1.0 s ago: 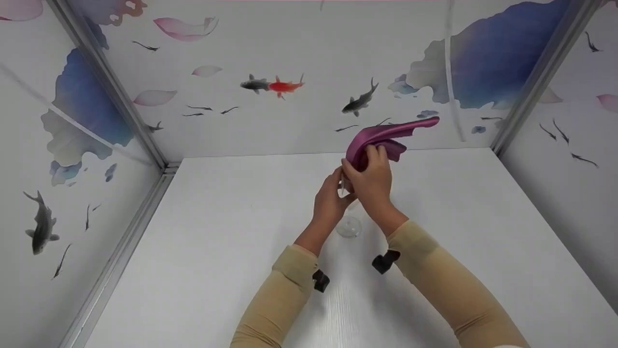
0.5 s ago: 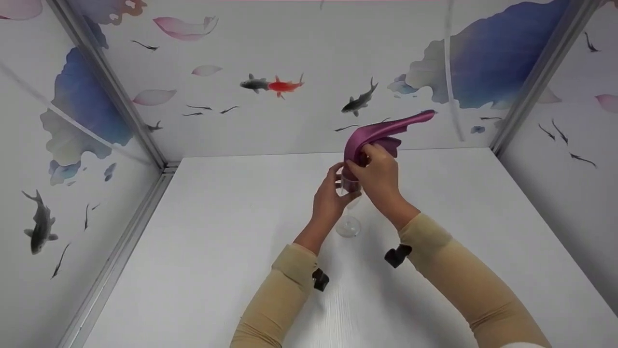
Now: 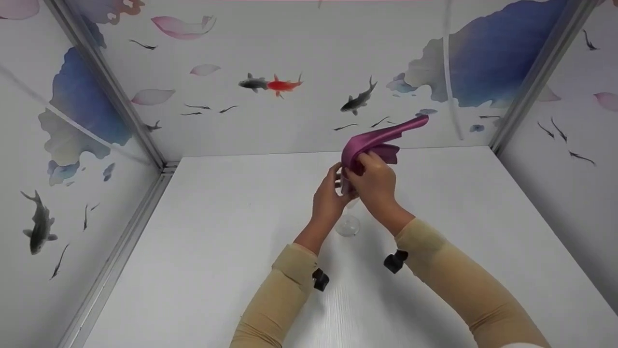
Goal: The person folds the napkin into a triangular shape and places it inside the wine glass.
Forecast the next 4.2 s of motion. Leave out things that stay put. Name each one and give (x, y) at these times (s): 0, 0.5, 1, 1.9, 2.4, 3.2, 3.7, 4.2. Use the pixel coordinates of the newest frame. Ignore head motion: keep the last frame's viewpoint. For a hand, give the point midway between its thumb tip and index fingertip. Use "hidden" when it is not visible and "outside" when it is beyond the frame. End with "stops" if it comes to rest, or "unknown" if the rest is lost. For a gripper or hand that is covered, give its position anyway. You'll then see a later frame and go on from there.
purple cloth napkin: (359, 145) (358, 138) (361, 130) (355, 139) (352, 152) (352, 154) (348, 158) (347, 160)
left hand: (354, 179) (354, 179) (356, 178) (356, 181) (356, 178) (353, 174) (348, 169) (340, 175)
right hand: (354, 169) (351, 156) (355, 156) (355, 161) (354, 161) (352, 158) (365, 158) (380, 165)

